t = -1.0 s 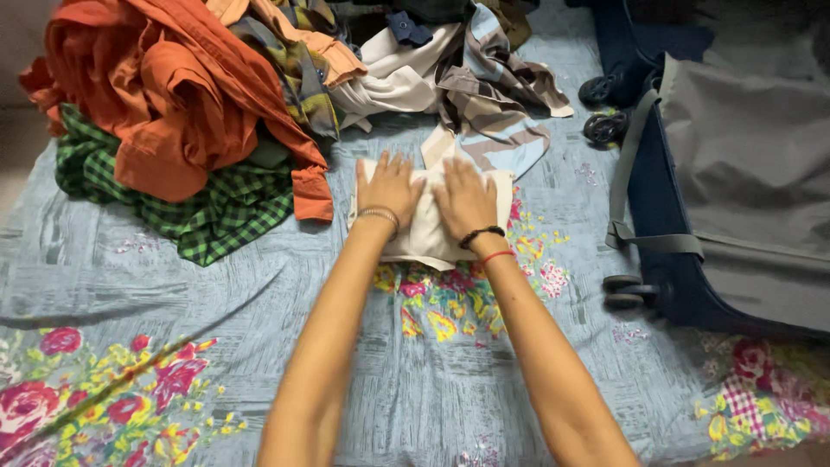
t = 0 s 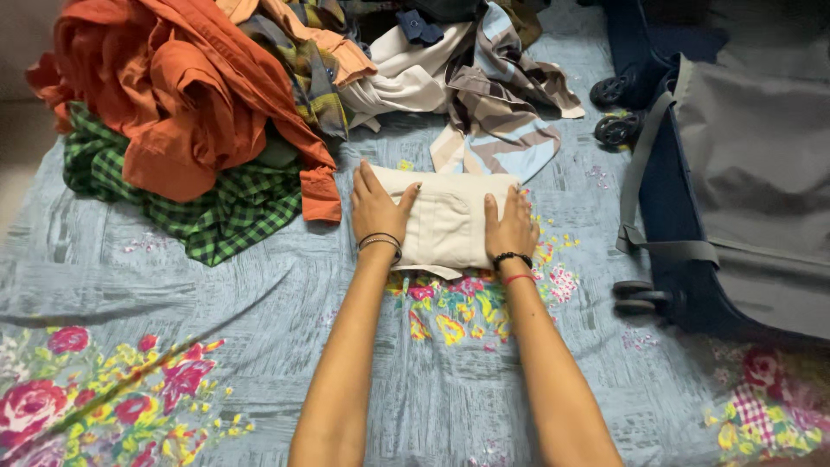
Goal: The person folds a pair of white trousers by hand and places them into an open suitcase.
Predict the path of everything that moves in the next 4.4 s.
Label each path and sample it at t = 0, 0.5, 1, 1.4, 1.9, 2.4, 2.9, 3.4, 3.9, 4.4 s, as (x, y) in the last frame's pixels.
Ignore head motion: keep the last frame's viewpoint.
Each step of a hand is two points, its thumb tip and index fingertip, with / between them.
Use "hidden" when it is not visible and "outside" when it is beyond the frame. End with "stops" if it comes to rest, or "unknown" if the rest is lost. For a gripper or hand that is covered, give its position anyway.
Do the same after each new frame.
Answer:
folded white trousers: (442, 222) (441, 222) (446, 236) (479, 272) (521, 280) (587, 180) (791, 181) outside outside outside
left hand: (417, 186)/(359, 162) (405, 207)/(351, 216) (400, 226)/(361, 244) (426, 261)/(371, 254) (457, 278)/(398, 257) (503, 189)/(442, 172) (668, 176)/(593, 152) outside/(797, 193) outside outside
right hand: (487, 199)/(515, 186) (481, 221)/(504, 230) (488, 228)/(504, 239) (527, 262)/(529, 268) (582, 281)/(573, 279) (641, 210)/(627, 213) outside/(805, 260) outside outside outside

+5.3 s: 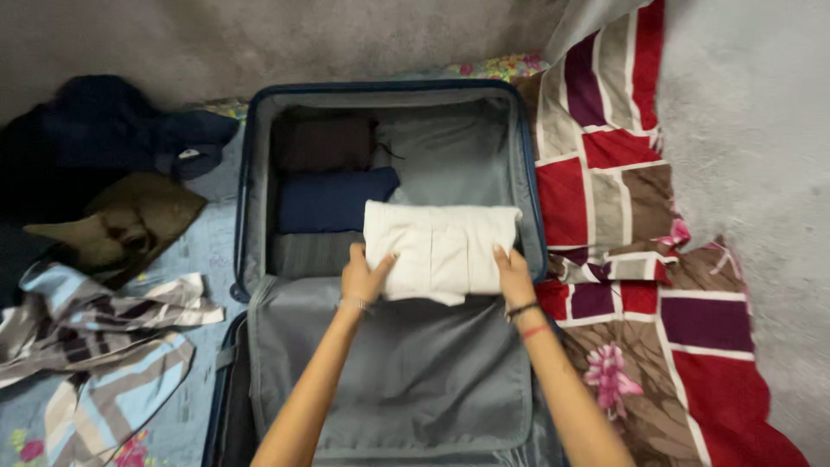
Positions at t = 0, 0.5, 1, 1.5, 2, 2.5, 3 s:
folded white trousers: (440, 250) (445, 188) (427, 189) (428, 192) (427, 190) (435, 177) (435, 177)
left hand: (394, 256)/(367, 249) (404, 200)/(387, 194) (385, 202)/(369, 198) (386, 202)/(371, 200) (383, 201)/(370, 198) (407, 183)/(392, 157) (424, 186)/(409, 159)
right hand: (495, 247)/(491, 256) (483, 198)/(486, 192) (463, 196)/(468, 188) (464, 197)/(468, 191) (463, 198)/(468, 191) (465, 180)/(481, 158) (436, 183)/(445, 159)

